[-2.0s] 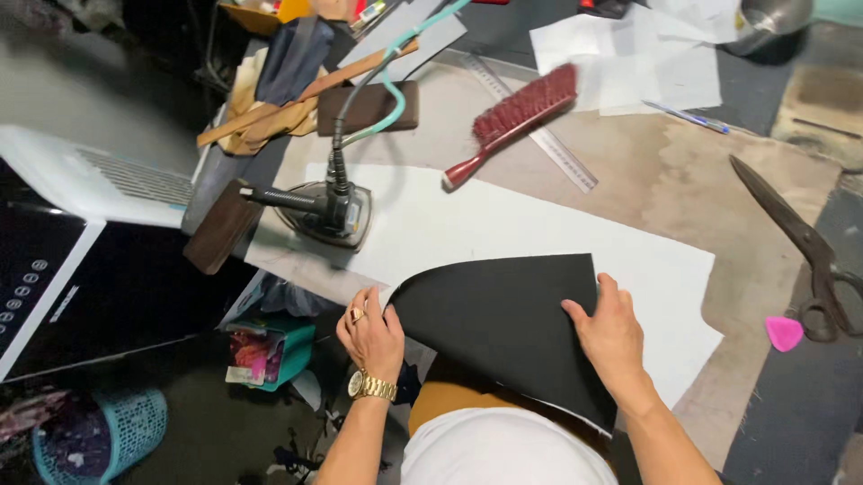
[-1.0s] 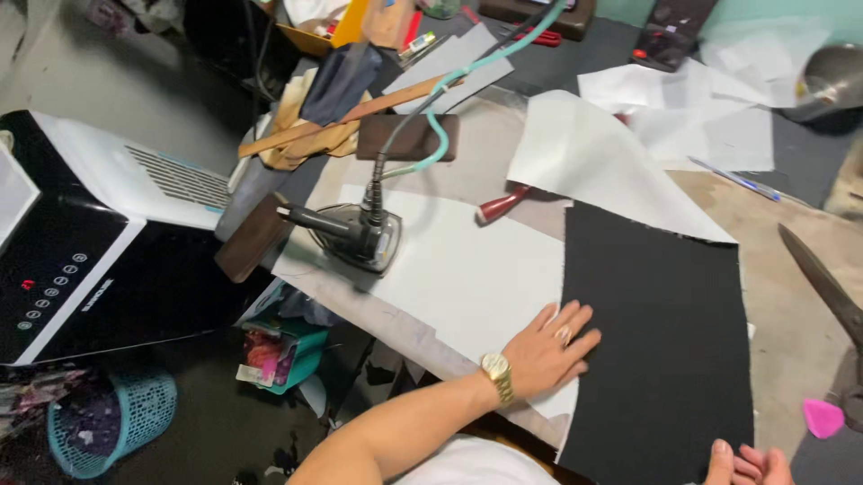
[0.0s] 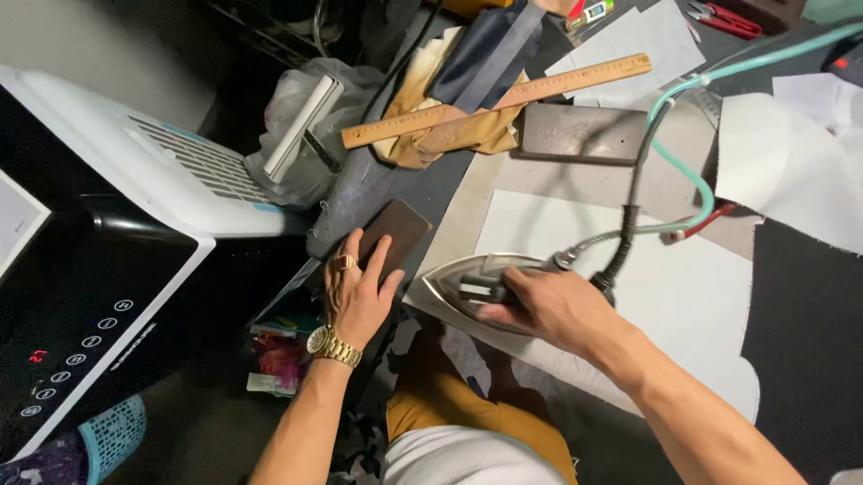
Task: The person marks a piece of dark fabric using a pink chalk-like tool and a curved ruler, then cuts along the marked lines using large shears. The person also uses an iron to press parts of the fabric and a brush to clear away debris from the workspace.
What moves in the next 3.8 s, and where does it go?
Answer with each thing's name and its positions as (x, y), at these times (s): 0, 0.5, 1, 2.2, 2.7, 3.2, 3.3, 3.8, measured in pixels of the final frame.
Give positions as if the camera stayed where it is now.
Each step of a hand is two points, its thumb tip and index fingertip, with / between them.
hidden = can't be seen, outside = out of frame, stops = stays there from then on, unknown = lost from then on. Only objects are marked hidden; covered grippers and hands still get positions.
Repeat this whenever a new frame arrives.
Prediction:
black fabric panel with white backing: (809, 276) (809, 276) (809, 276) (809, 276) (809, 276) outside outside outside
steam iron: (506, 292) (568, 280) (522, 286) (511, 301) stops
dark brown rectangular weight block: (388, 242) (393, 240) (400, 236) (469, 204) stops
left hand: (400, 270)/(386, 238) (404, 270)/(390, 238) (403, 267)/(395, 238) (648, 402)/(660, 393) (788, 331)/(789, 313) outside outside (795, 385)/(801, 359)
right hand: (484, 312)/(513, 293) (550, 295)/(585, 290) (489, 306)/(527, 298) outside unknown

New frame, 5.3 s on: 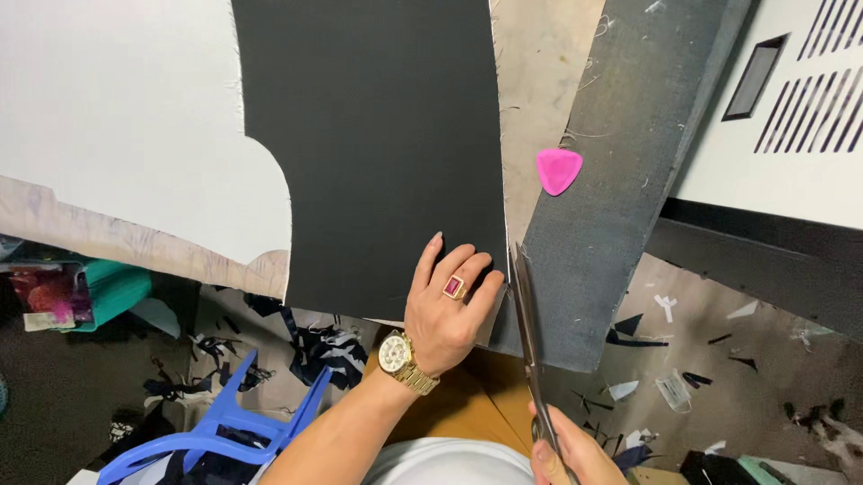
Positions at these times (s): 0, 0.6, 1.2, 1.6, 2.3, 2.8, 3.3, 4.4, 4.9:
large tailor's shears: (531, 364) (521, 355) (521, 354) (522, 352) (522, 351) (521, 352) (522, 349) (525, 330) (522, 303)
right hand: (536, 435)/(528, 403) (512, 433)/(513, 393) (507, 433)/(513, 395) (508, 439)/(511, 395) (510, 439)/(508, 401) (507, 438)/(509, 401) (512, 440)/(508, 401) (515, 423)/(513, 380) (504, 393)/(503, 366)

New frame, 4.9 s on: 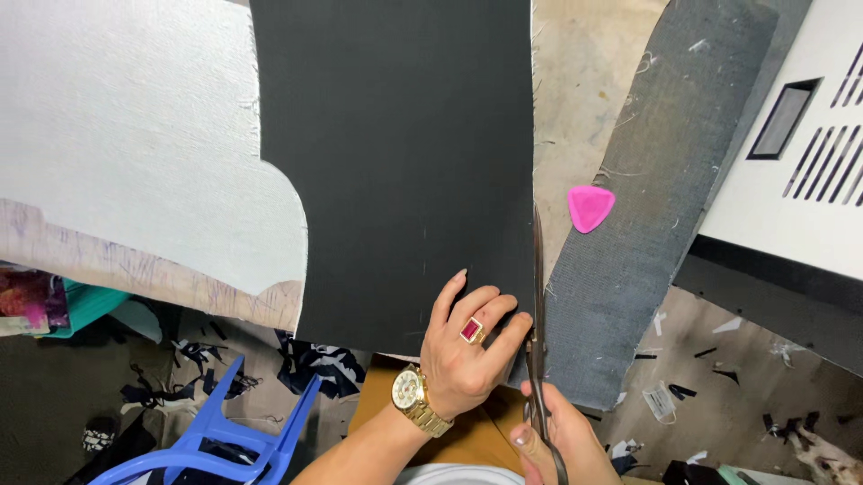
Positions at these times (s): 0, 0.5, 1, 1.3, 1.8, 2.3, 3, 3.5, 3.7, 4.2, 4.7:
large tailor's shears: (538, 337) (540, 314) (540, 307) (543, 292) (543, 272) (546, 234) (547, 205) (542, 194) (543, 194) (539, 153) (542, 145)
left hand: (507, 321)/(523, 319) (509, 323)/(525, 321) (506, 326)/(522, 320) (508, 324)/(514, 322) (503, 333)/(514, 320) (498, 327)/(508, 321) (495, 329)/(507, 330) (492, 326)/(500, 328) (480, 321)/(492, 329) (472, 326)/(484, 330) (466, 320)/(482, 332)
right hand: (516, 429)/(511, 396) (524, 402)/(518, 371) (523, 398)/(514, 377) (527, 380)/(519, 346) (520, 360)/(509, 343) (526, 317)/(517, 307) (526, 284)/(522, 282) (511, 270)/(514, 283) (515, 265)/(526, 285) (505, 227)/(522, 251) (516, 217)/(530, 242)

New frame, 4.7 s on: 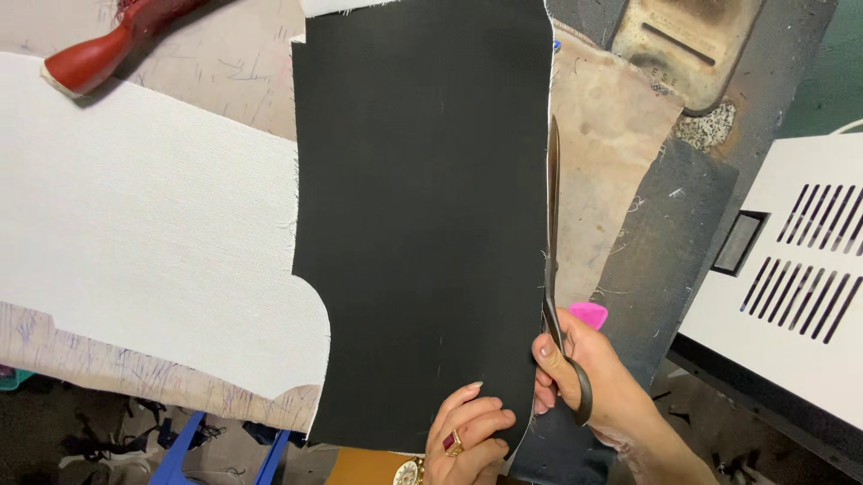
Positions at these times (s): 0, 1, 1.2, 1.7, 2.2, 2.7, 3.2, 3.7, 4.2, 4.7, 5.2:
black fabric panel with white backing: (421, 186) (421, 186) (420, 174) (408, 164) (429, 166) (440, 167) (352, 171) stops
large tailor's shears: (552, 269) (550, 228) (561, 247) (650, 352) (625, 411) (537, 381) (497, 386) (625, 340) (609, 278) (620, 260) (633, 261)
red hand brush: (124, 34) (124, 34) (124, 34) (124, 34) (124, 34) (124, 34) outside (301, 372) (407, 236) (553, 220) (556, 263)
left hand: (492, 444)/(502, 449) (490, 456)/(501, 449) (482, 446)/(493, 444) (436, 428)/(459, 428) (461, 433)/(471, 441) (329, 161)/(298, 78) (130, 32)/(111, 7) (240, 447)/(255, 421) (359, 297)/(370, 290) (463, 247)/(457, 234) (459, 263)/(454, 254)
right hand: (531, 338)/(538, 352) (523, 282)/(534, 307) (570, 299)/(536, 313) (603, 401)/(634, 372) (554, 444)/(569, 433) (447, 427)/(499, 412) (429, 440)/(463, 420) (551, 400)/(591, 393) (568, 351)/(624, 340) (565, 324)/(627, 314) (573, 317)/(629, 312)

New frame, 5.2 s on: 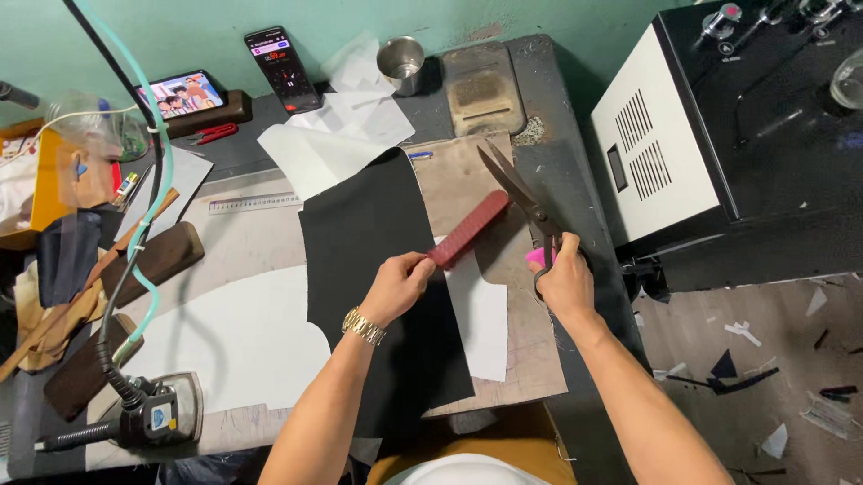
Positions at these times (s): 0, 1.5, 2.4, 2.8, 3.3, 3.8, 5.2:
black fabric panel with white backing: (367, 242) (367, 242) (367, 242) (367, 242) (367, 242) (390, 318) (402, 303)
large tailor's shears: (535, 216) outside (728, 324) (585, 270) (542, 258) (533, 197) (538, 207)
red hand brush: (467, 232) (675, 346) (428, 231) (235, 217) (241, 225) stops
pink triangular chalk: (537, 257) (801, 420) (667, 369) (568, 325) (574, 326) stops
left hand: (428, 260)/(432, 263) (611, 345)/(600, 360) (430, 296)/(431, 302) (262, 258)/(253, 259) (316, 338)/(300, 323) (394, 420)/(391, 423) (334, 204)/(330, 197)
right hand: (530, 265)/(559, 243) (817, 423)/outside (670, 369)/(702, 360) (566, 321)/(587, 314) (541, 303)/(561, 304) (548, 241)/(559, 231) (475, 367)/(487, 356)

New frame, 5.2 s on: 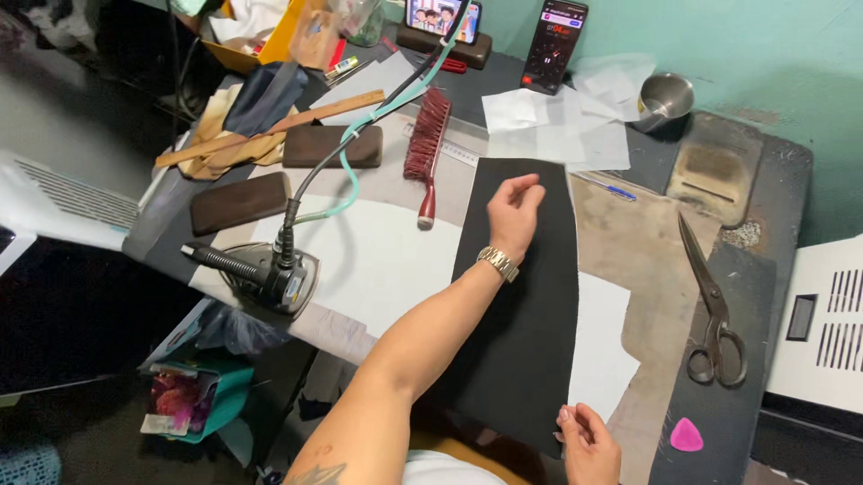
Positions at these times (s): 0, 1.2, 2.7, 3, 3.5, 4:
black fabric panel with white backing: (519, 310) (547, 338) (585, 358) (593, 349) (588, 351) (585, 346)
large tailor's shears: (712, 303) (712, 303) (711, 306) (732, 399) outside outside
left hand: (538, 193)/(535, 184) (533, 364)/(536, 341) (627, 320)/(643, 297) outside (654, 477)/(634, 470) (654, 463)/(636, 466)
right hand: (565, 412)/(575, 407) (607, 444)/(623, 427) (714, 368)/(721, 348) (712, 446)/(716, 434) outside outside

